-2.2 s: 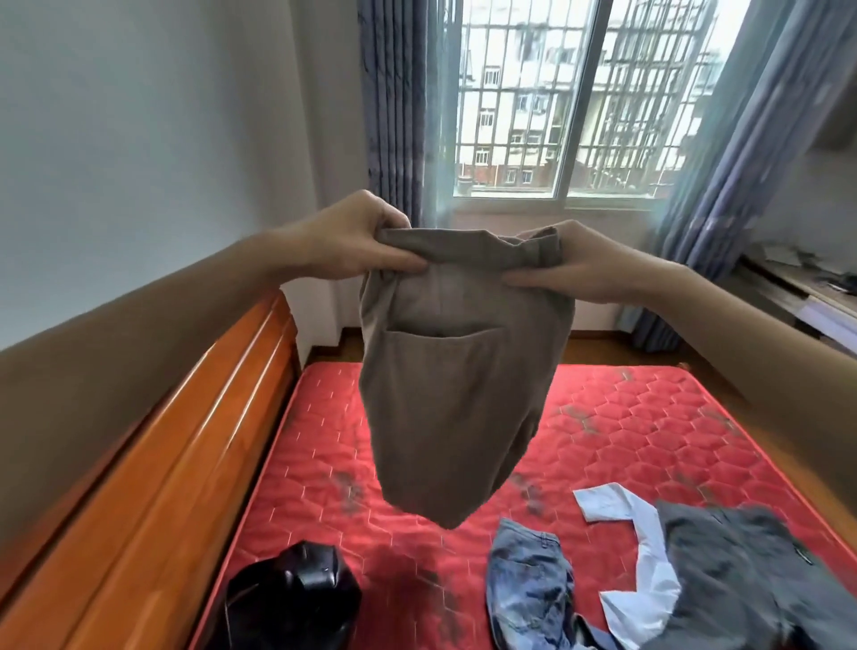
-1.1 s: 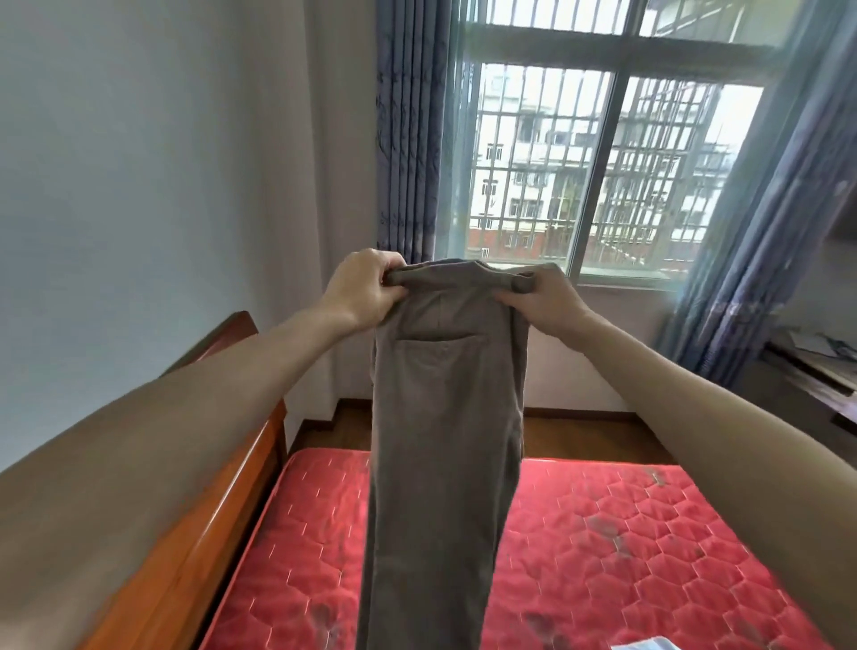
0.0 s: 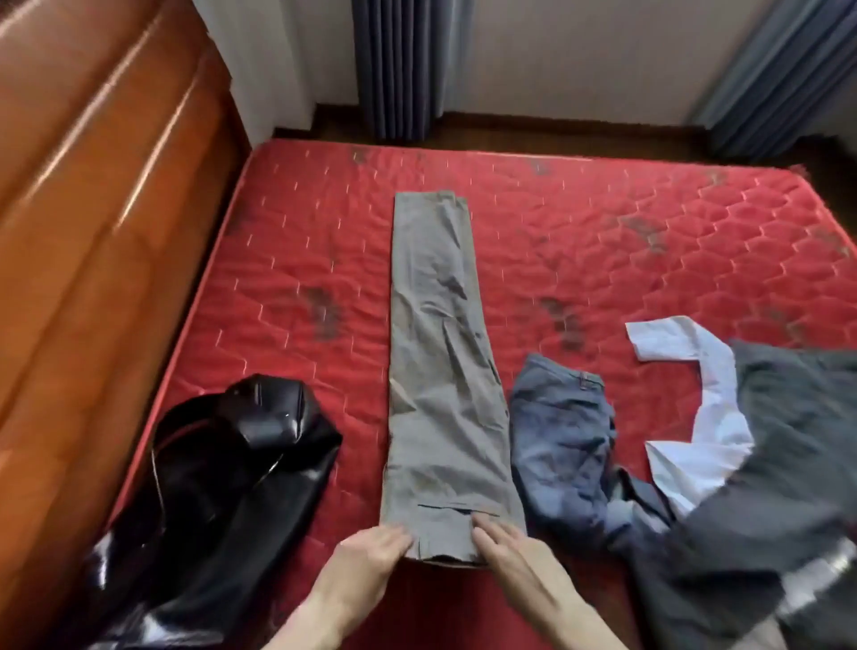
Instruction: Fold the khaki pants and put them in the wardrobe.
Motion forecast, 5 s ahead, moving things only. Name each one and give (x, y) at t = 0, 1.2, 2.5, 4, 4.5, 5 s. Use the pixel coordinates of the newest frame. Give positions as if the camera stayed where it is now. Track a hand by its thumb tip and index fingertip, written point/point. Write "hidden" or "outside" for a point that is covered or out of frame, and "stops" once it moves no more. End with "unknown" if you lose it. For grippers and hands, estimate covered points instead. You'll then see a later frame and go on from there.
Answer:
khaki pants: (445, 382) (441, 448) (442, 430) (442, 415) (439, 424) (443, 453)
left hand: (384, 579)/(412, 550) (367, 572)/(408, 541) (399, 514)/(406, 509) (393, 564)/(418, 516) (399, 568)/(427, 519) (391, 521)/(402, 521)
right hand: (489, 558)/(474, 545) (491, 575)/(465, 536) (495, 515)/(498, 533) (479, 576)/(472, 516) (506, 583)/(484, 535) (504, 543)/(507, 542)

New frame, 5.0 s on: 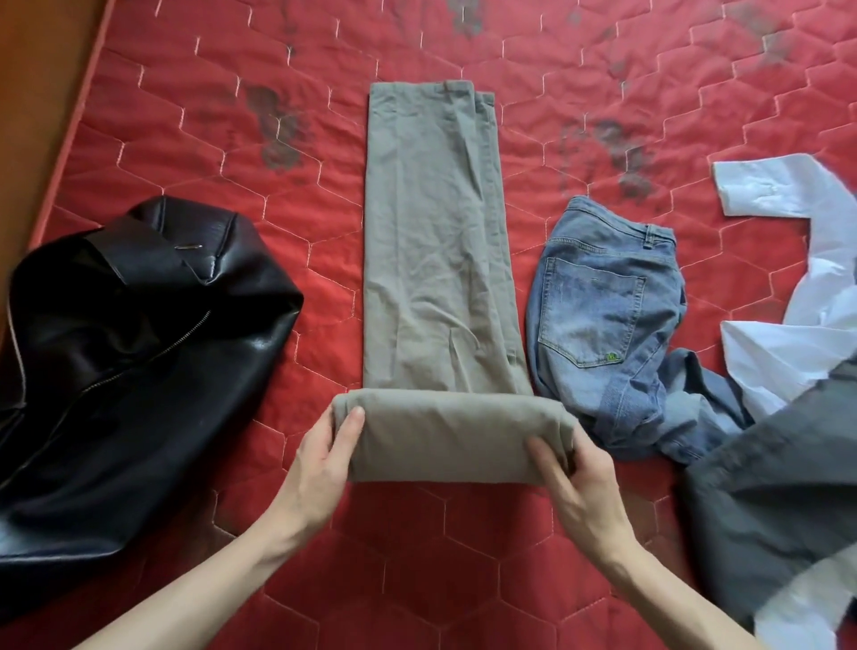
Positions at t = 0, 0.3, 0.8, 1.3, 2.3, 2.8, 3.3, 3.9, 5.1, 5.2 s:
khaki pants: (445, 315) (440, 298) (441, 288) (438, 290) (435, 329) (434, 329) (425, 317) (425, 308) (429, 292) (425, 278)
left hand: (364, 406)/(381, 406) (380, 403)/(371, 382) (375, 378)/(355, 346) (432, 405)/(424, 353) (392, 471)/(415, 419) (381, 386)/(361, 376) (381, 352)/(342, 340) (419, 378)/(410, 331) (365, 360)/(403, 329) (350, 325)/(372, 298)
right hand: (531, 441)/(531, 439) (526, 358)/(525, 372) (525, 349)/(537, 325) (472, 386)/(480, 340) (524, 496)/(495, 433) (524, 404)/(538, 378) (500, 317)/(507, 318) (446, 364)/(465, 319) (510, 378)/(500, 324) (504, 346)/(509, 310)

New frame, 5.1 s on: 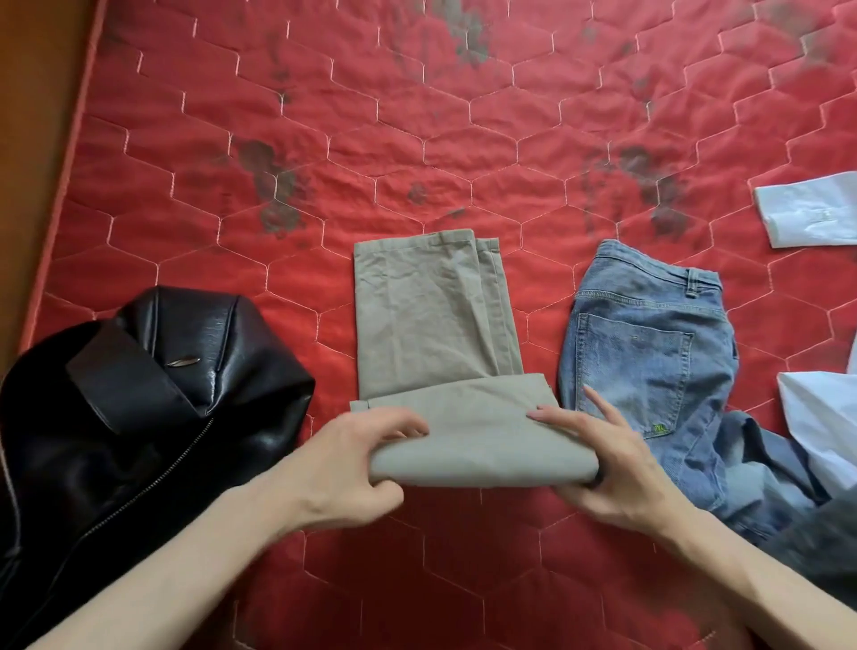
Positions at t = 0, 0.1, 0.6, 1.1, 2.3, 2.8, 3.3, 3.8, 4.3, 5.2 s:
khaki pants: (455, 382) (452, 373) (435, 331) (434, 317) outside hidden hidden hidden hidden hidden
left hand: (391, 482)/(430, 433) (372, 448)/(394, 403) (381, 349)/(345, 312) (379, 312)/(349, 317) (11, 557)/(94, 362) unknown
right hand: (550, 470)/(536, 411) (544, 442)/(547, 399) (500, 324)/(522, 321) (494, 287)/(517, 289) unknown

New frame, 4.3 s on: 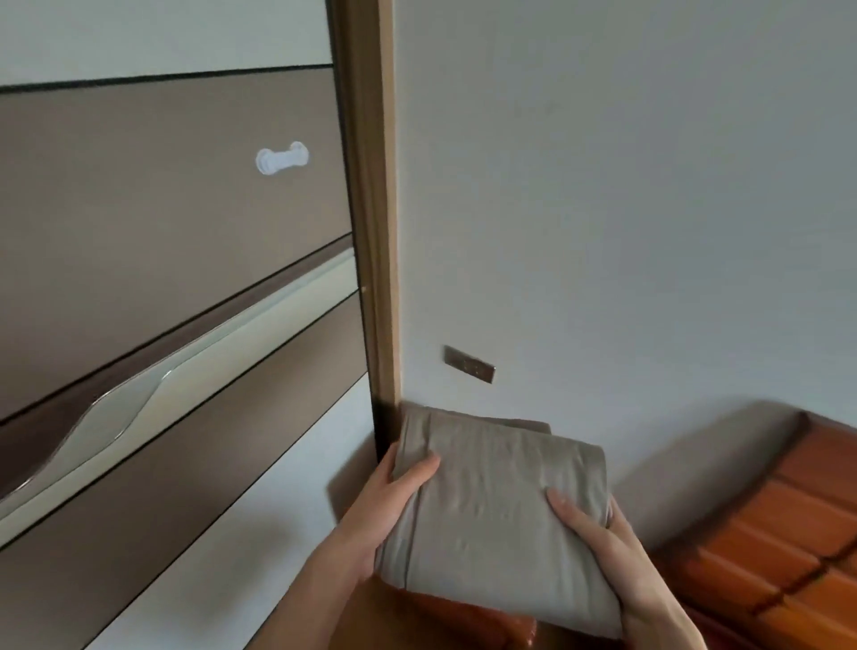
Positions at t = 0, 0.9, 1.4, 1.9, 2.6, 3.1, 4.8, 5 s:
khaki pants: (498, 516) (414, 315) (447, 300) (443, 300) (422, 311) (391, 336) (186, 428) (173, 432)
sliding wardrobe door: (174, 335) (174, 335) (181, 264) (183, 264) (124, 284) (55, 316) outside outside
left hand: (442, 458)/(435, 443) (369, 275)/(371, 282) (367, 256)/(365, 248) (356, 260)/(351, 249) (316, 284)/(311, 276) (268, 315)/(259, 310) (31, 466)/(6, 483) outside
right hand: (545, 496)/(549, 478) (439, 308)/(440, 309) (464, 293)/(473, 287) (465, 296)/(470, 291) (442, 307)/(451, 299) (413, 330)/(427, 322) (221, 417)/(248, 400) (206, 422)/(226, 405)

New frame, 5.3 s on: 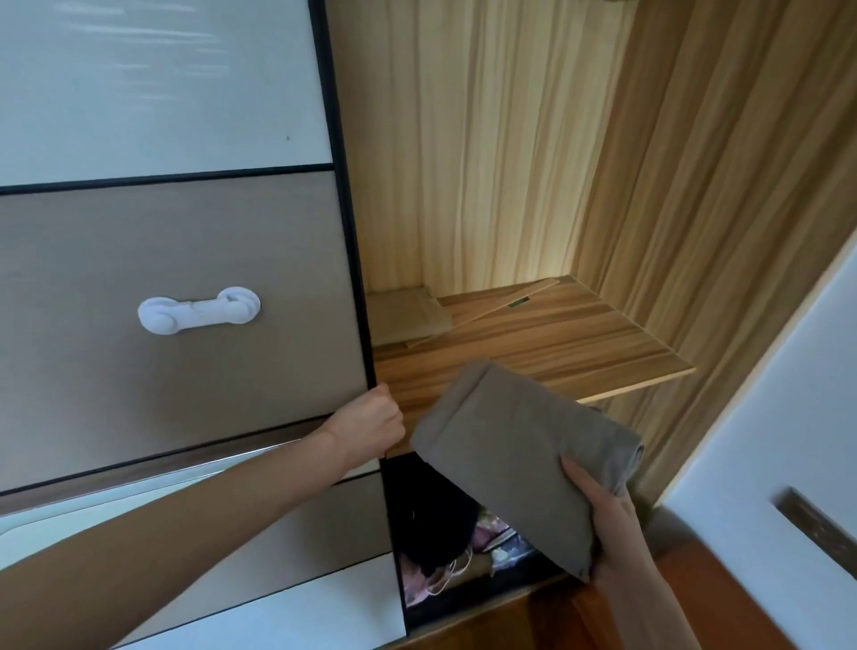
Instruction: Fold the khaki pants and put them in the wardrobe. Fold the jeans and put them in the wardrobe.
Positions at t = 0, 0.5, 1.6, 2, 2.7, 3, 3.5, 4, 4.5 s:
khaki pants: (525, 456) (526, 440) (536, 372) (521, 380) (522, 377) (523, 373) (523, 373) (523, 373) hidden
sliding wardrobe door: (181, 355) (168, 358) (365, 425) (365, 425) (365, 425) hidden hidden hidden hidden
left hand: (389, 424)/(376, 427) (403, 433)/(389, 420) (512, 343)/(492, 342) (498, 352)/(476, 352) (518, 358)/(497, 347) (528, 343)/(512, 327) (600, 376)/(595, 347) outside unknown
right hand: (559, 461)/(570, 447) (553, 443)/(558, 433) (578, 335)/(584, 335) (558, 346)/(561, 340) (555, 354)/(555, 337) (573, 337)/(577, 319) (668, 389)/(703, 367) outside unknown

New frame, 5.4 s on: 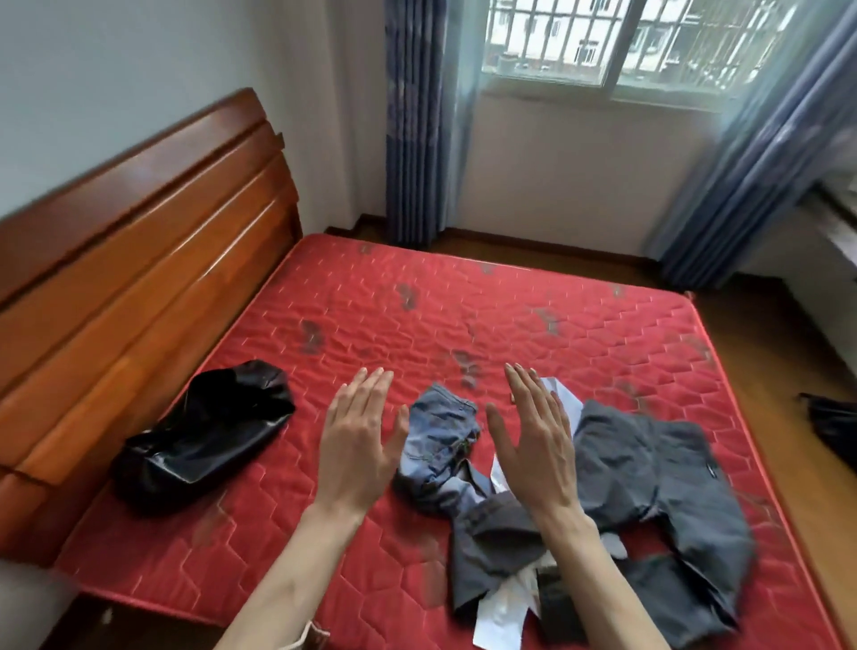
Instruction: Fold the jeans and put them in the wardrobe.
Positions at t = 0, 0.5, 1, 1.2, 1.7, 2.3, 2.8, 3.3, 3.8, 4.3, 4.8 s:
blue jeans: (439, 453) (439, 453) (439, 453) (439, 453) (442, 447) (466, 378) (561, 197) (578, 118) (584, 143) (583, 152) (552, 128)
left hand: (402, 407)/(387, 373) (420, 363)/(413, 350) (455, 412)/(451, 405) (468, 413)/(459, 402) (450, 406)/(452, 402) (433, 351)/(435, 342) (480, 127)/(480, 121) (471, 39)/(473, 28) (534, 34)/(533, 30) (596, 43)/(596, 43) (547, 31)/(559, 32)
right hand: (490, 407)/(511, 365) (484, 365)/(498, 343) (489, 422)/(495, 408) (482, 433)/(487, 423) (466, 421)/(475, 421) (506, 364)/(510, 365) (686, 133)/(707, 138) (744, 74)/(770, 73) (705, 58)/(727, 60) (621, 17)/(634, 45) (604, 65)/(600, 11)

